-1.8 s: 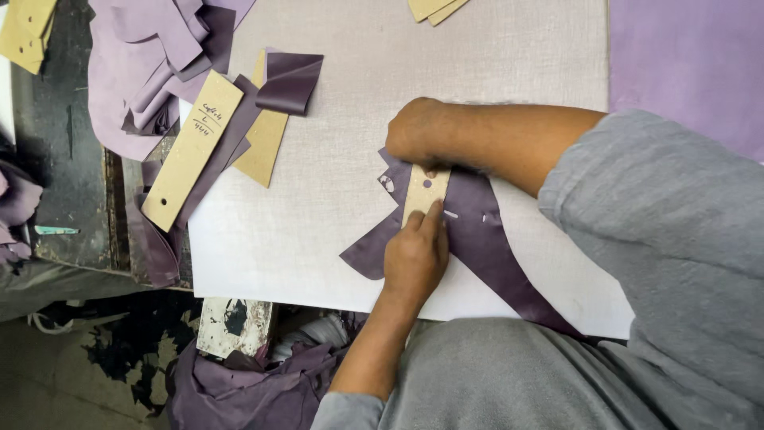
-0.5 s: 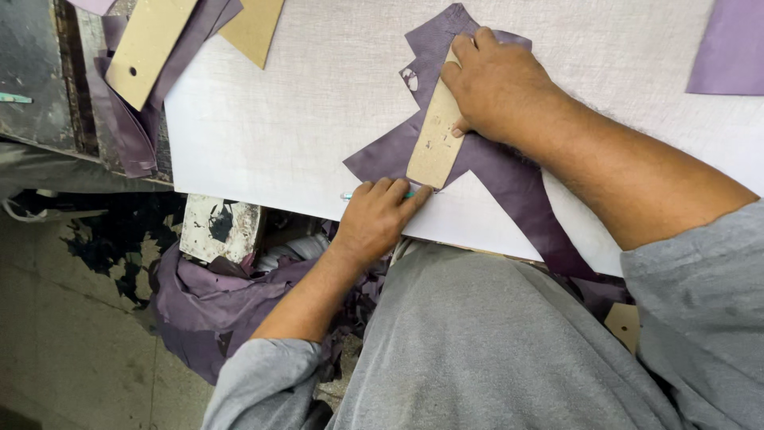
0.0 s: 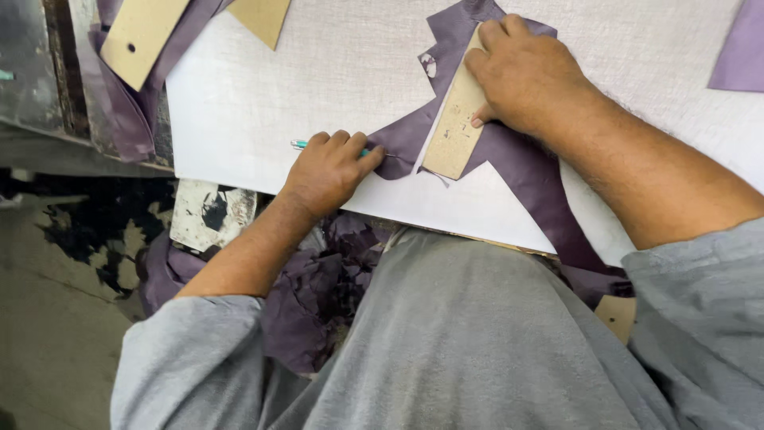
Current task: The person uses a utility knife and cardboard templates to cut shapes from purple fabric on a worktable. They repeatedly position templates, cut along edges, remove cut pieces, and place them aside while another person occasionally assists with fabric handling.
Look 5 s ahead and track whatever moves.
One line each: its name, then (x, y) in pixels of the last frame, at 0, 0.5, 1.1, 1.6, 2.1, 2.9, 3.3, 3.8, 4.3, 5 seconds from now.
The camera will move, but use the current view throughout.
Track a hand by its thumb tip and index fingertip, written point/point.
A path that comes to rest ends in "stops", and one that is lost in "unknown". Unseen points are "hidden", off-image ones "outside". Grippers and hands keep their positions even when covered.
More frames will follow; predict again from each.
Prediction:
short cardboard template: (458, 113) (473, 74) (483, 65) (200, 19) (129, 117) (101, 84) (85, 67) stops
teal utility knife: (334, 148) (465, 116) (469, 92) (194, 75) (164, 83) (122, 94) (106, 88) (97, 95) (95, 70) (119, 70)
irregular purple fabric scrap: (513, 155) (513, 155) (513, 155) (513, 155) (513, 155) (545, 148) (516, 106) (430, 50) (404, 70) (391, 105)
short purple fabric strip: hidden hidden (502, 73) (236, 23) (159, 144) hidden hidden hidden hidden (118, 141)
left hand: (370, 167)/(384, 151) (486, 137)/(443, 102) (473, 113)/(464, 101) (223, 74)/(211, 61) (129, 81)/(121, 86) (127, 101)/(125, 83) (106, 94)/(111, 91) (100, 79)/(95, 72) (113, 76)/(87, 66) (151, 79)/(116, 56)
right hand: (476, 125)/(477, 59) (508, 56)/(510, 2) (532, 39)/outside (535, 47)/(530, 4) (536, 47)/(535, 1) (571, 229)/(597, 219) (538, 159)/(544, 151) (435, 63)/outside (428, 125)/(430, 82) (432, 144)/(427, 129)

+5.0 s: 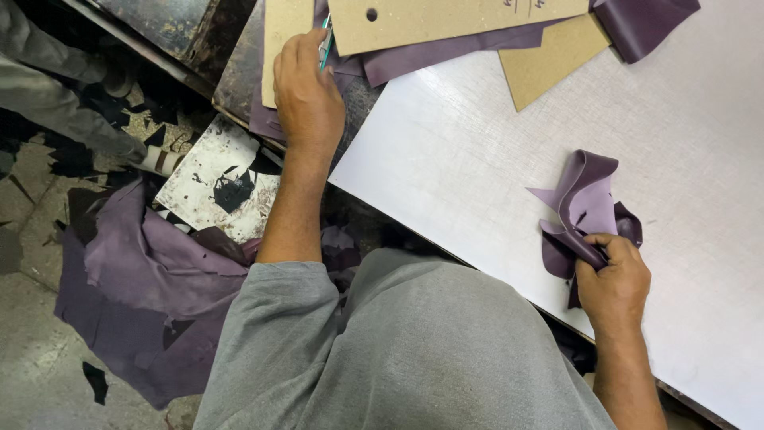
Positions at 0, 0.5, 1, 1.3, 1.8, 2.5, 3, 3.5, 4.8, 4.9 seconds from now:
teal utility knife: (325, 45) (307, 52) stops
irregular purple fabric scrap: (585, 215) (514, 171) (387, 271) (354, 280) (343, 398) hidden hidden hidden hidden hidden
left hand: (332, 62)/(321, 25) (314, 159)/(323, 138) (377, 275)/(383, 255) (336, 302)/(327, 280) (363, 394)/(362, 378) (335, 379)/(327, 367) (298, 360)/(290, 347) (285, 358)/(277, 346) (422, 303)/(425, 289) (501, 335)/(495, 318)
right hand: (584, 254)/(587, 240) (512, 227)/(506, 213) (415, 235)/(400, 211) (427, 240)/(414, 220) (498, 259)/(489, 216) (504, 253)/(510, 198) unknown

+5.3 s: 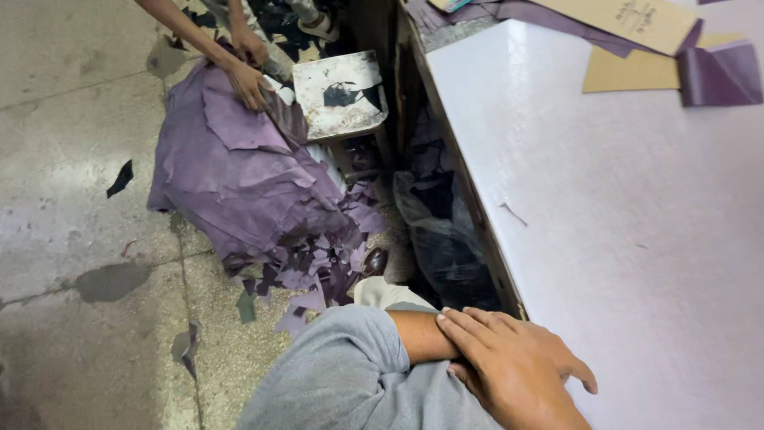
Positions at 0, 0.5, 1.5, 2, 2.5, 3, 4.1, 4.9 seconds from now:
large triangular dark purple fabric: hidden outside outside outside outside outside outside (655, 253)
left hand: (554, 399)/(559, 391) (543, 310)/(561, 283) (563, 293)/(573, 270) (575, 299)/(590, 273) (578, 295)/(595, 268) (609, 325)/(623, 304) outside (499, 131)/(485, 117)
right hand: (453, 371)/(450, 312) (647, 423)/(701, 400) outside outside outside outside outside (686, 427)/outside

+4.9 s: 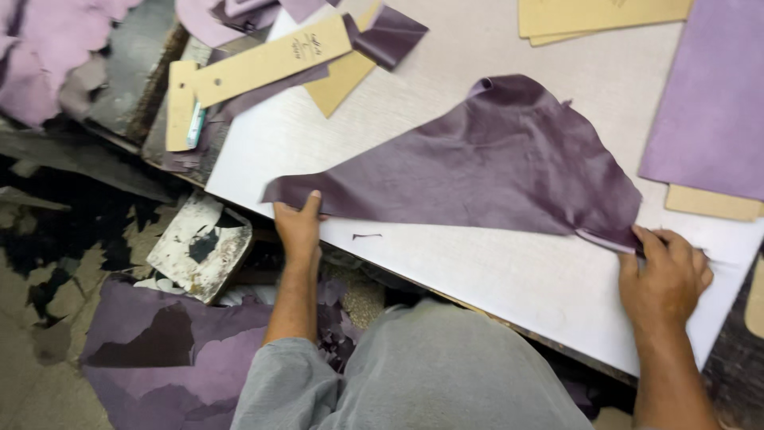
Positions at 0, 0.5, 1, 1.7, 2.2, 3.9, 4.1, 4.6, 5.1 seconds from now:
large triangular dark purple fabric: (489, 167) (468, 206) (475, 220) (471, 195) (452, 203) (459, 185) stops
left hand: (317, 188)/(300, 187) (293, 197)/(263, 171) (281, 190)/(262, 169) (382, 230)/(390, 206) (388, 221)/(385, 178) (330, 198)/(325, 163) (313, 219)/(299, 181) (301, 212)/(283, 175) (232, 113)/(215, 72)
right hand: (626, 254)/(642, 238) (593, 369)/(601, 354) (428, 391)/(413, 389) (419, 248)/(430, 200) (502, 163)/(528, 132) (526, 268)/(586, 251) (545, 277)/(608, 269) (546, 274)/(602, 267) (539, 252)/(585, 247)

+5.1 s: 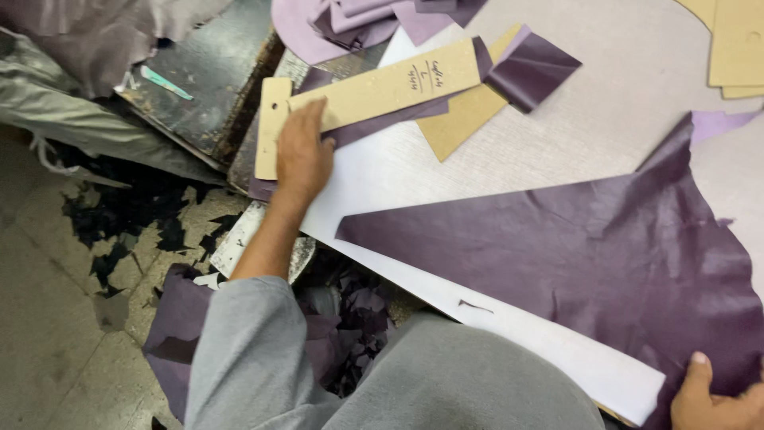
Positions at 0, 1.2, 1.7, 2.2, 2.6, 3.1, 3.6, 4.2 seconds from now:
long cardboard template with writing: (384, 87) (441, 225) (501, 235) (505, 242) (512, 219) (515, 229) (520, 230) (518, 301)
small two-tone purple fabric panel: (534, 69) (534, 69) (552, 153) (589, 35) (581, 74) stops
left hand: (333, 142)/(322, 99) (356, 266)/(365, 223) (427, 275)/(430, 235) (433, 273)/(431, 242) (432, 254)/(432, 225) (428, 252)/(424, 220) (430, 245)/(430, 215) (440, 285)/(451, 254)
right hand: (690, 343)/(762, 352) (487, 303)/(496, 249) (588, 174)/(631, 133) (578, 37)/outside (665, 294)/(693, 272) (709, 383)/outside (722, 384)/(737, 396) (598, 371)/(627, 350)

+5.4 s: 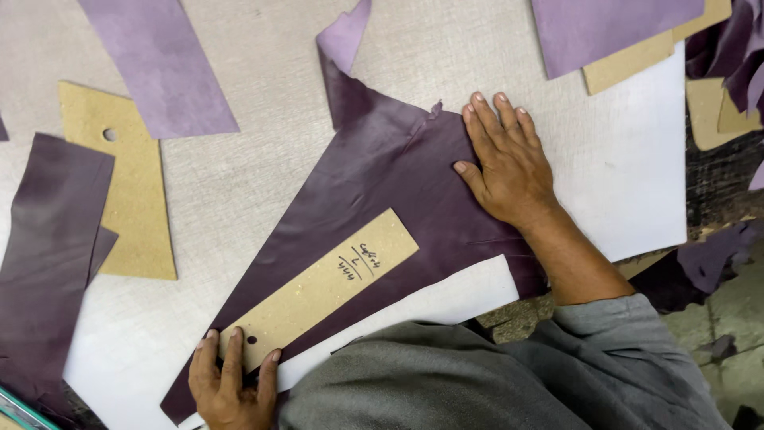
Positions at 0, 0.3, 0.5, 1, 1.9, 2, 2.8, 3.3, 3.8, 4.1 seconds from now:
long cardboard template with writing: (320, 290) (353, 221) (384, 191) (381, 173) (345, 326) (343, 342) (313, 318) (311, 308) stops
left hand: (278, 355)/(238, 336) (306, 286)/(271, 261) (321, 262)/(285, 232) (236, 356)/(175, 348) (275, 398)/(247, 388) (282, 409)/(260, 398) (250, 385)/(223, 367) (252, 376)/(226, 357) stops
right hand: (454, 164)/(472, 107) (459, 179)/(464, 137) (458, 188)/(460, 149) (428, 167)/(432, 118) (442, 290)/(423, 267) (434, 305)/(416, 281) (408, 295)/(395, 279) (462, 261)/(490, 212) (469, 257)/(494, 219) (442, 291)/(442, 271)

